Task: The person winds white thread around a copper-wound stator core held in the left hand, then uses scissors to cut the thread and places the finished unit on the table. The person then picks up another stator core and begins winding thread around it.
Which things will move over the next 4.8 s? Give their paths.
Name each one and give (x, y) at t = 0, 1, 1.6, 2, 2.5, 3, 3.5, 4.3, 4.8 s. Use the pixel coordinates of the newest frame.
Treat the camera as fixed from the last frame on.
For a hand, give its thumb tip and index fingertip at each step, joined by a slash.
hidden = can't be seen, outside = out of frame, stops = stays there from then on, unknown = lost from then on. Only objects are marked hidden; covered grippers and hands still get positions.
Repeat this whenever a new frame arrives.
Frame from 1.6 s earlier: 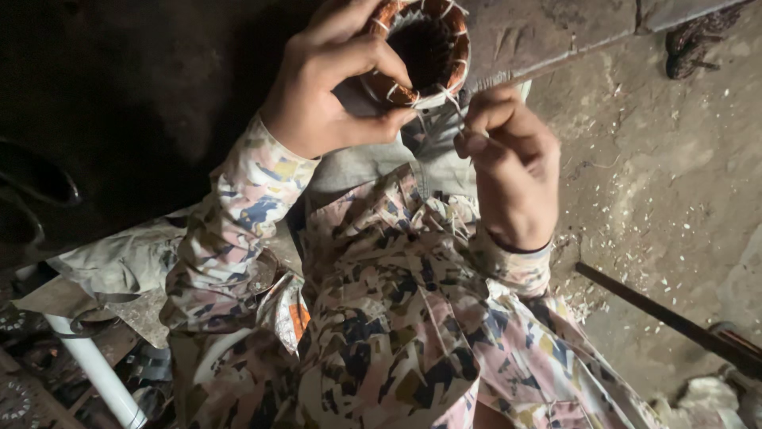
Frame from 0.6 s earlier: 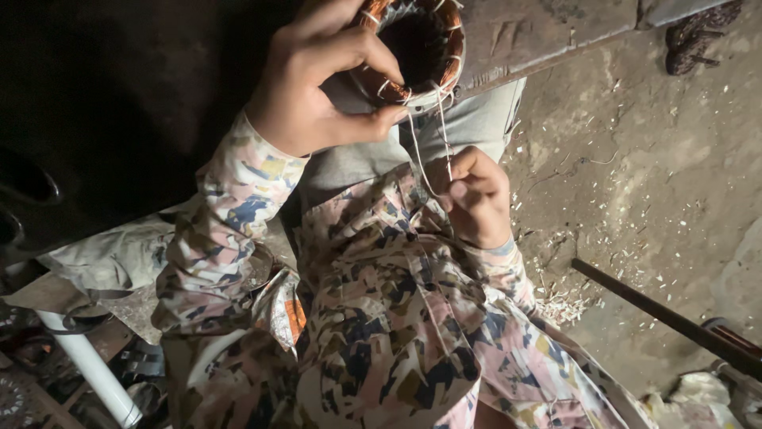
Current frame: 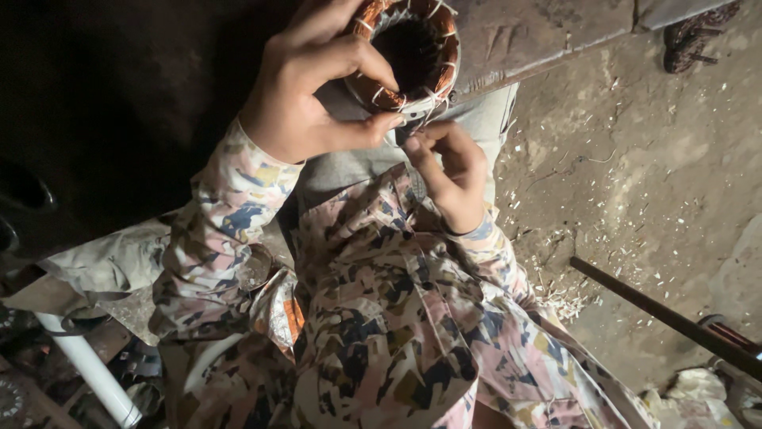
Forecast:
copper-wound stator core: (404, 55) (411, 57) (399, 55) (396, 48) (407, 47) (425, 49) (431, 55) (423, 50) (426, 49)
length of white thread: (423, 123) (447, 115) (445, 162) (443, 162) (445, 102) (460, 95) (455, 126) (462, 98) (435, 125)
left hand: (389, 114)/(375, 78) (390, 114)/(380, 87) (383, 103)/(374, 81) (386, 103)/(373, 79) (393, 112)/(386, 78) (413, 115)/(415, 74) (416, 119)/(422, 81) (413, 114)/(414, 76) (414, 108)/(414, 70)
right hand: (413, 145)/(418, 141) (428, 142)/(433, 140) (478, 265)/(481, 256) (481, 261)/(477, 253) (473, 136)/(510, 86) (465, 121)/(482, 87) (571, 95)/(569, 79) (448, 138)/(489, 94) (442, 166)/(451, 135)

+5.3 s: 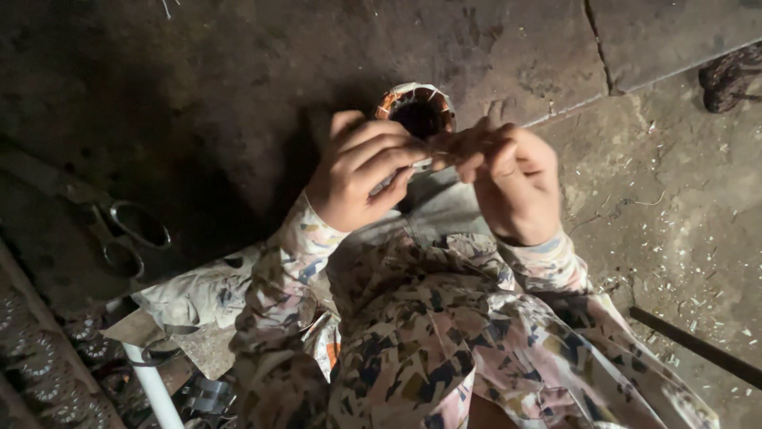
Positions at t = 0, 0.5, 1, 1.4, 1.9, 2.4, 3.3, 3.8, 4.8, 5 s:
copper-wound stator core: (416, 120) (417, 130) (416, 130) (420, 136) (438, 141) (444, 140) (413, 130) stops
length of white thread: (438, 156) (472, 179) (460, 165) (460, 179) (462, 170) (469, 165) (406, 191) (415, 188) (420, 189) (422, 192)
left hand: (410, 167)/(418, 151) (413, 174)/(428, 153) (433, 175)/(429, 156) (438, 174)/(439, 161) (456, 175)/(457, 161) (462, 180)/(457, 165) (407, 202)/(420, 200) (413, 221)/(421, 218) (418, 222)/(428, 220) (418, 221)/(427, 220)
right hand: (507, 158)/(480, 176) (568, 286)/(556, 294) (476, 178)/(488, 172) (480, 197)/(490, 209) (470, 181)/(465, 195) (487, 166)/(505, 155) (476, 223)/(464, 221) (432, 162)/(441, 153) (422, 167)/(421, 164) (427, 169)/(425, 164)

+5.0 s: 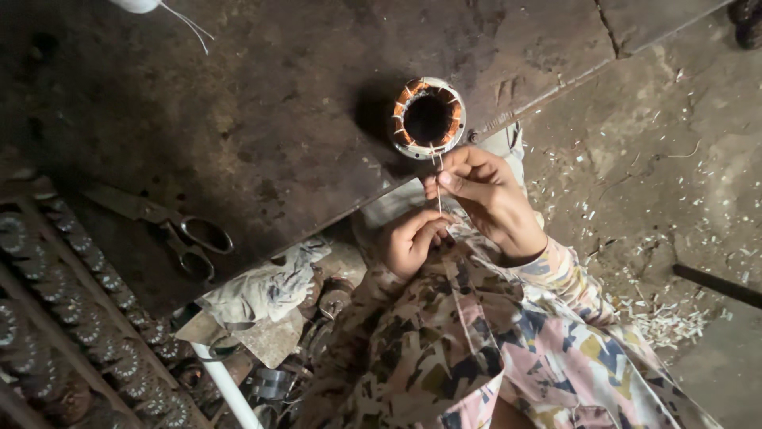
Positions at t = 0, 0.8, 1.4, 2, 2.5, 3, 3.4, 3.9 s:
length of white thread: (438, 191) (442, 180) (432, 168) (470, 155) (480, 167) (462, 183) (453, 186) (442, 182)
left hand: (439, 219)/(449, 217) (442, 215)/(445, 210) (426, 179)/(428, 176) (433, 195)/(432, 185) (445, 193)/(447, 182) (433, 193)/(457, 176) (453, 194)/(440, 180) (432, 188)/(431, 172)
right hand: (437, 171)/(435, 166) (440, 158)/(443, 151) (438, 169)/(444, 159) (540, 156)/(532, 176) (530, 118)/(537, 131) (479, 189)/(485, 192) (475, 203)/(467, 199) (473, 194)/(467, 189)

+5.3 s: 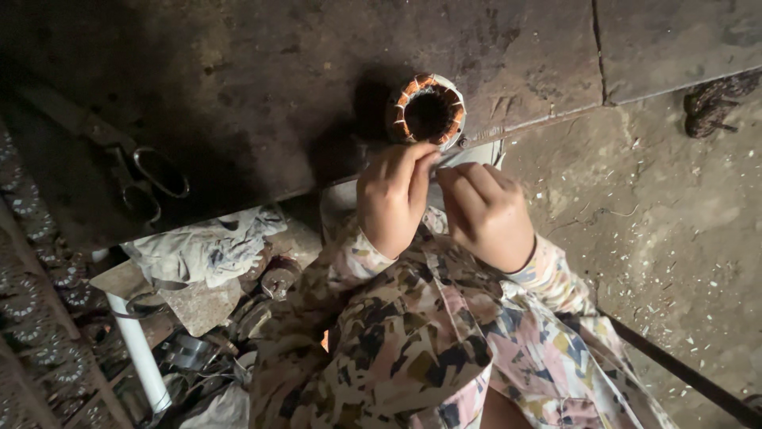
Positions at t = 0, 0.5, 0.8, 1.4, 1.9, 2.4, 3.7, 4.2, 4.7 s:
left hand: (427, 159)/(432, 146) (425, 168)/(431, 153) (421, 161)/(428, 145) (437, 176)/(437, 155) (433, 173)/(431, 146) (425, 174)/(425, 150) (421, 164)/(427, 147) (420, 185)/(418, 177) (436, 173)/(439, 161)
right hand: (452, 190)/(444, 175) (458, 170)/(452, 157) (445, 187)/(438, 175) (460, 166)/(451, 154) (456, 177)/(441, 159) (459, 184)/(445, 170) (427, 157)/(436, 149) (445, 146)/(460, 142) (462, 161)/(460, 154)

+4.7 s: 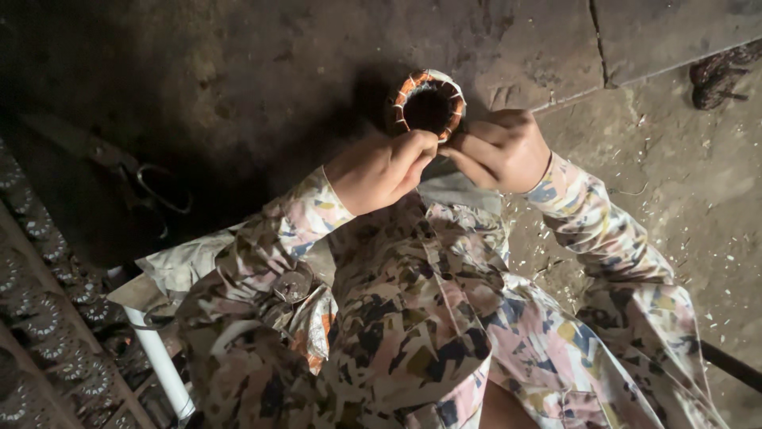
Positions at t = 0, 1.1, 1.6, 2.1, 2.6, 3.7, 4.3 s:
large metal scissors: (119, 160) (149, 130) (199, 154) (255, 237) (428, 217) (431, 171) (485, 151)
length of white thread: (439, 145) (415, 111) (404, 121) (385, 130) (361, 137) (390, 135) (332, 175)
left hand: (426, 164)/(428, 151) (375, 145)/(356, 127) (387, 145)/(368, 128) (395, 146)/(378, 128) (361, 139)/(358, 135) (389, 145)/(381, 137) (331, 174)/(330, 161)
right hand: (452, 150)/(449, 144) (180, 202)/(160, 154) (249, 192)/(244, 177) (327, 297)/(291, 269) (447, 253)/(452, 228) (436, 219)/(430, 185) (464, 194)/(471, 186)

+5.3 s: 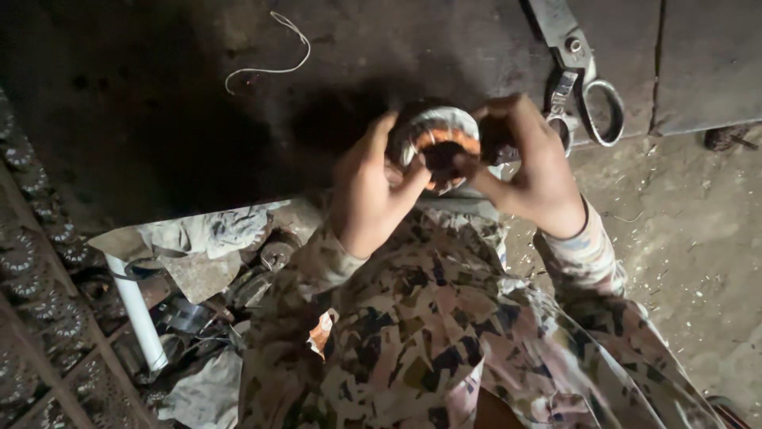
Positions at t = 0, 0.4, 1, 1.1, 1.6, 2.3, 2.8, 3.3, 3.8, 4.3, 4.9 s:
copper-wound stator core: (437, 148) (436, 156) (504, 300) (496, 209) (461, 191) (533, 134) (517, 289) (440, 146) (442, 125) (447, 121) (434, 154)
left hand: (429, 150)/(403, 108) (437, 167)/(403, 167) (451, 255)/(421, 191) (463, 182)/(422, 121) (440, 148)/(403, 116) (479, 97)/(432, 18) (451, 210)/(446, 144) (424, 121)/(411, 81) (447, 139)/(444, 109) (434, 207)/(438, 193) (433, 241)/(443, 222)
right hand: (447, 154)/(470, 97) (458, 152)/(460, 101) (501, 246)/(539, 177) (482, 178)/(530, 114) (469, 141)/(470, 78) (495, 68)/(545, 25) (508, 204)/(479, 136) (442, 123)/(437, 106) (448, 153)/(448, 121) (460, 210)/(460, 201) (515, 216)/(524, 182)

